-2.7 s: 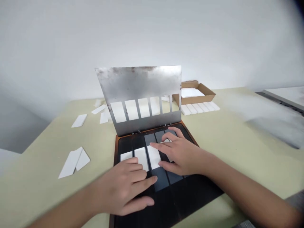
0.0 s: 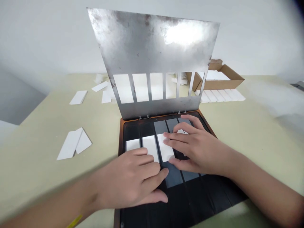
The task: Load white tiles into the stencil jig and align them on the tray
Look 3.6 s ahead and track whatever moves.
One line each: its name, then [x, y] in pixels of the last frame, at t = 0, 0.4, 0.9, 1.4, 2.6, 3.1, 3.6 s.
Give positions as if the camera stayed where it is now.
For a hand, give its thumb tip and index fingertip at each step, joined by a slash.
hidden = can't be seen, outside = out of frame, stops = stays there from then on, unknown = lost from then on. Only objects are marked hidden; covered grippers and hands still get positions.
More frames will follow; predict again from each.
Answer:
translucent film strip: [170, 165] [169, 165] [170, 166] [171, 164] [167, 150] stops
left hand: [167, 197]/[167, 172] [167, 198]/[168, 173] [167, 199]/[168, 173] [166, 192]/[168, 171] [168, 191]/[174, 173] [168, 186]/[168, 160] [166, 187]/[172, 170]
right hand: [171, 160]/[164, 144] [171, 160]/[164, 143] [173, 161]/[165, 144] [174, 155]/[165, 144] [165, 152]/[166, 144] [168, 166]/[160, 132] [166, 151]/[160, 135]

